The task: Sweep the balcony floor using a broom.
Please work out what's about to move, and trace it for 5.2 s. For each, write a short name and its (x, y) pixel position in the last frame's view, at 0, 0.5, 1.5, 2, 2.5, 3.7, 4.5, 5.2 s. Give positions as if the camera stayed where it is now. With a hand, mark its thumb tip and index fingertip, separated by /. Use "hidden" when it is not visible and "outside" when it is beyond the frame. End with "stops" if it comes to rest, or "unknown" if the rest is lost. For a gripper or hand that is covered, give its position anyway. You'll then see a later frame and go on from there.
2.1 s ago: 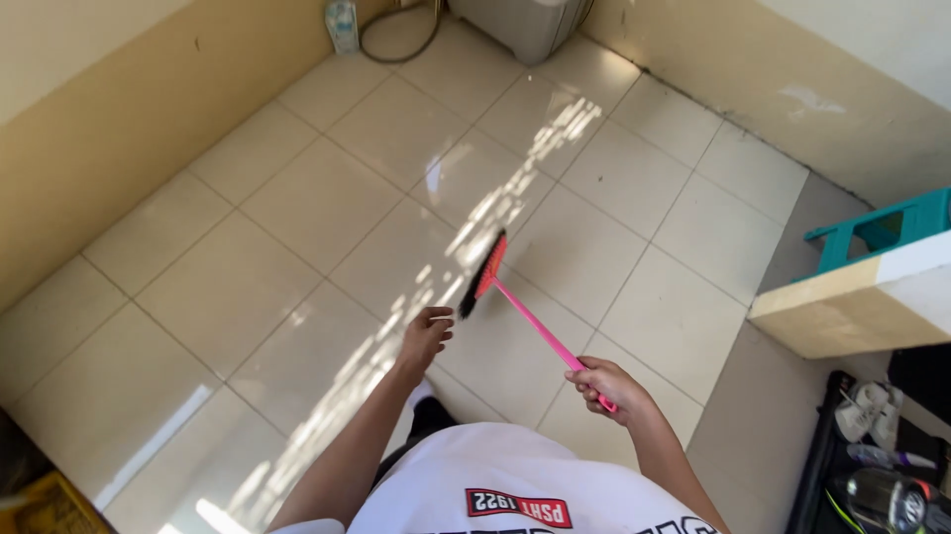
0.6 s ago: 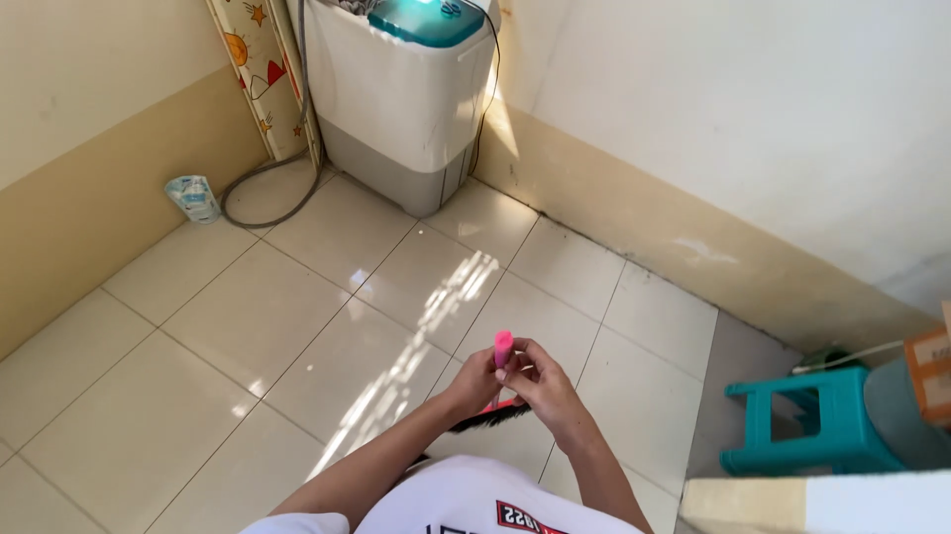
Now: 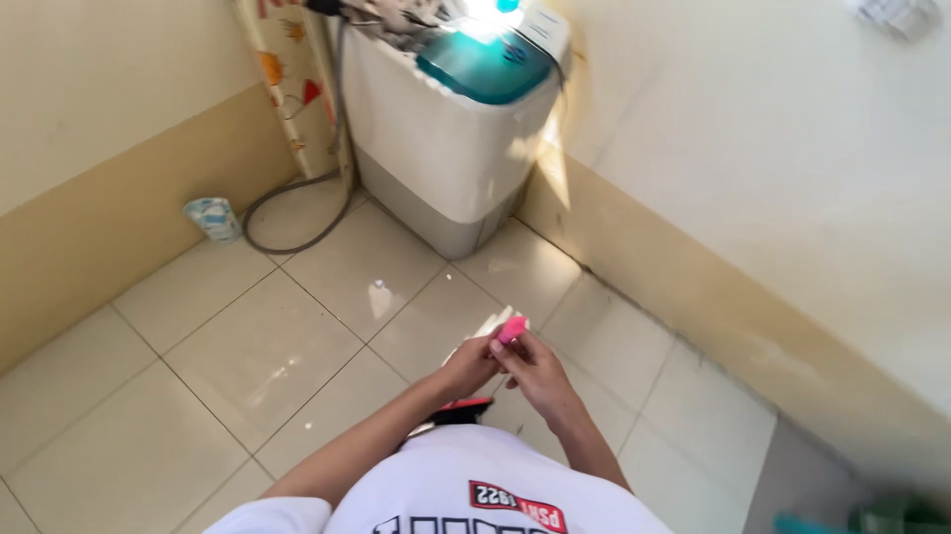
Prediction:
pink broom with black bristles: (496, 360) (382, 224) (135, 145) (120, 106) (93, 141) (137, 241) (167, 219) outside
white and blue fabric softener pouch: (214, 220) (214, 220) (214, 220) (214, 220) (214, 220) (225, 238) (171, 172) outside
left hand: (507, 363)/(512, 363) (396, 233)/(398, 227) (159, 134)/(159, 137) (152, 127)/(151, 129) (94, 132)/(105, 144) (123, 229)/(139, 231) (148, 208)/(164, 222) outside
right hand: (497, 350)/(493, 349) (371, 210)/(375, 214) (108, 103)/(123, 114) (86, 58)/(86, 68) (126, 123)/(121, 129) (219, 224)/(219, 228) (139, 116)/(129, 123) outside

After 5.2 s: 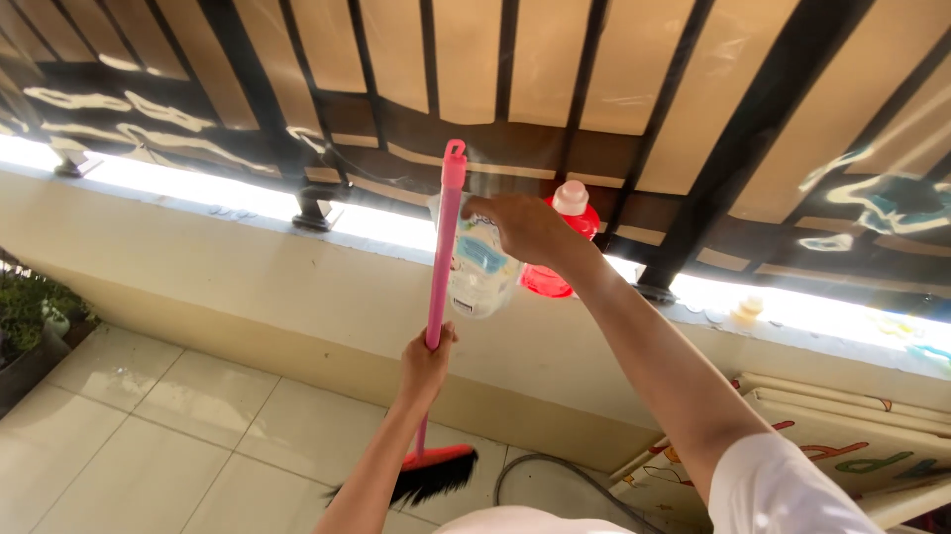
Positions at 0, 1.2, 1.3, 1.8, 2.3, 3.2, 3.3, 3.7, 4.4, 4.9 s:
pink broom with black bristles: (434, 329) (476, 289) (476, 291) (474, 300) (482, 375) outside outside outside outside outside
white and blue fabric softener pouch: (478, 260) (487, 230) (491, 229) (491, 229) (491, 229) (491, 229) (491, 229) hidden hidden hidden
left hand: (449, 325)/(453, 344) (493, 279)/(495, 287) (493, 281)/(493, 285) (489, 290)/(480, 279) (491, 382)/(497, 386) outside outside outside outside outside
right hand: (499, 226)/(466, 215) (520, 229)/(505, 190) (525, 260)/(517, 217) (535, 304)/(519, 260) (513, 338)/(472, 359) outside outside outside outside outside

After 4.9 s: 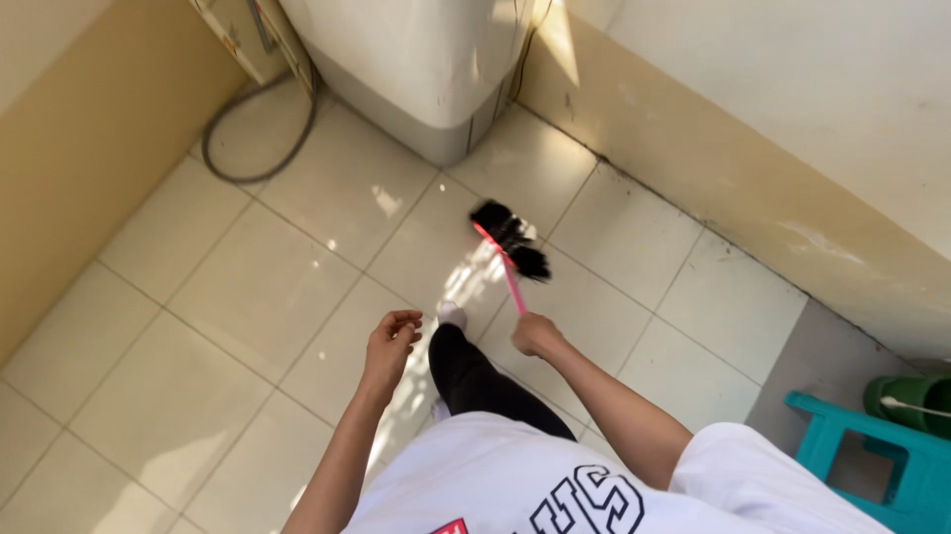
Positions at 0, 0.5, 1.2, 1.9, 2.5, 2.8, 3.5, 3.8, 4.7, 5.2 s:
pink broom with black bristles: (513, 285) (568, 309) (906, 373) (876, 322) (916, 348) (744, 299) (688, 253) (497, 411) (362, 254) (192, 394)
left hand: (409, 327)/(418, 315) (546, 362)/(550, 354) (834, 338)/(831, 337) (880, 302)/(876, 304) (812, 278)/(810, 278) (777, 288)/(774, 283) (635, 353)/(632, 340) (512, 414)/(509, 399) (331, 459)/(330, 445) (240, 417)/(243, 408)
right hand: (526, 339)/(529, 341) (620, 363)/(610, 365) (897, 414)/(895, 424) (903, 392)/(901, 397) (888, 373)/(884, 377) (773, 367)/(761, 362) (705, 300)/(711, 299) (552, 404)/(561, 399) (391, 279)/(397, 278) (240, 344)/(245, 350)

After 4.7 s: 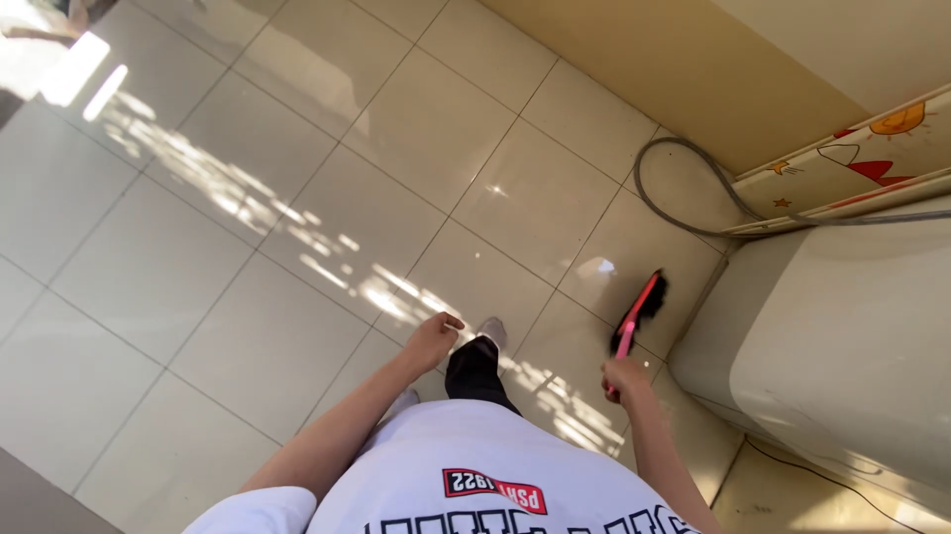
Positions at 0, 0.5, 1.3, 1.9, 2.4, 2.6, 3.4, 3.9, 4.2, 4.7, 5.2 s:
pink broom with black bristles: (627, 337) (501, 200) (515, 154) (454, 2) outside outside outside outside outside outside outside
left hand: (453, 335)/(460, 328) (495, 257)/(498, 253) (445, 141)/(451, 141) (397, 55)/(405, 58) outside outside outside outside outside outside outside
right hand: (603, 365)/(605, 372) (546, 239)/(541, 243) (521, 186)/(532, 185) (479, 66)/(482, 69) outside outside outside outside outside outside outside

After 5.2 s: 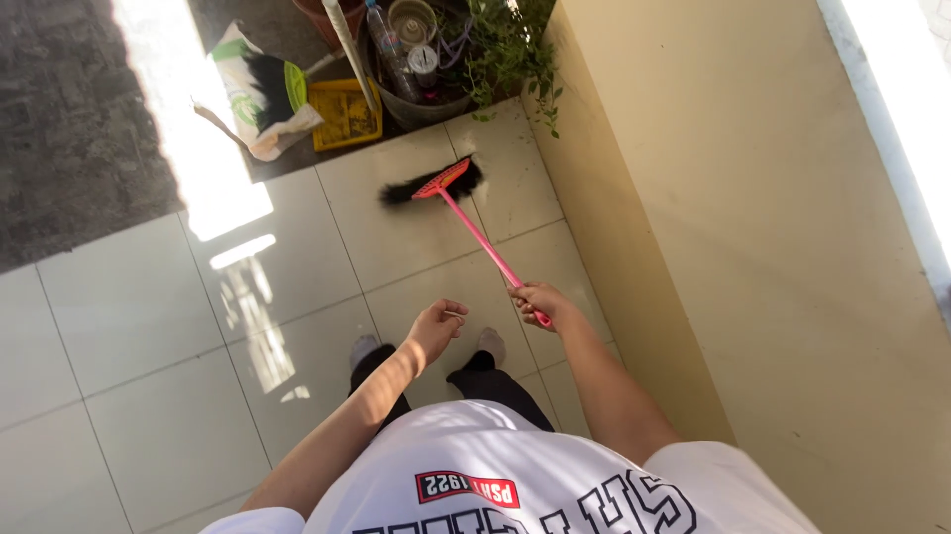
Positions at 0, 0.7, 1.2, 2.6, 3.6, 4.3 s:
pink broom with black bristles: (481, 240) (404, 327) (438, 466) (235, 454) (191, 301) (308, 195)
left hand: (459, 321)/(465, 313) (349, 331)/(362, 327) (350, 451)/(362, 447) (98, 397)/(124, 391) (43, 287)/(71, 283) (216, 182)/(236, 183)
right hand: (508, 286)/(512, 295) (400, 375)/(401, 385) outside (183, 521)/(198, 526) (195, 351)/(188, 362) (306, 264)/(308, 267)

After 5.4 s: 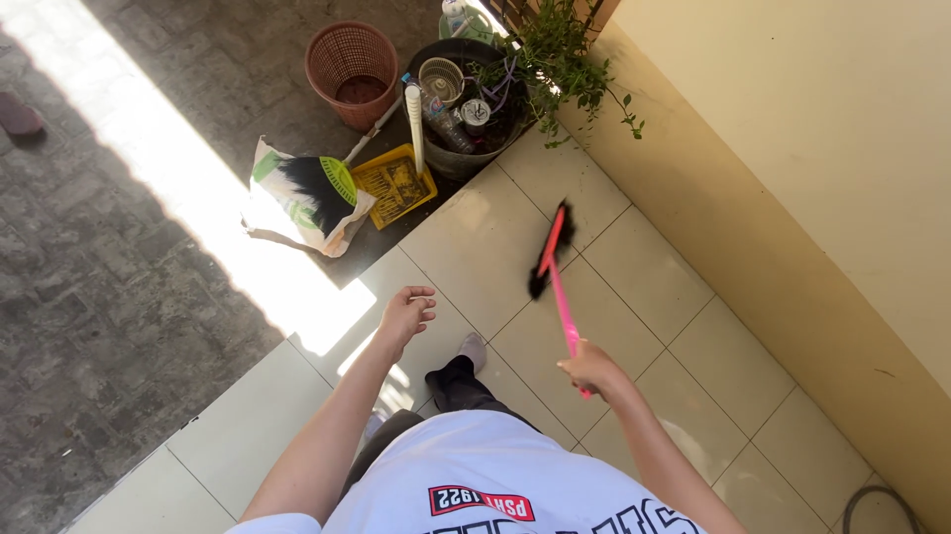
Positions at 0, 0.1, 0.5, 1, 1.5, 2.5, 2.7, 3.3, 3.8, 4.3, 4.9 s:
pink broom with black bristles: (562, 304) (514, 327) (331, 359) (344, 456) (293, 474) outside outside outside outside outside outside
left hand: (425, 302)/(431, 293) (405, 315)/(412, 306) (295, 390)/(304, 374) (249, 472)/(261, 451) (286, 495)/(300, 476) outside outside outside outside outside outside
right hand: (560, 363)/(569, 356) (519, 374)/(528, 376) (386, 403)/(389, 389) (368, 502)/(381, 498) outside/(360, 523) outside outside outside outside outside outside

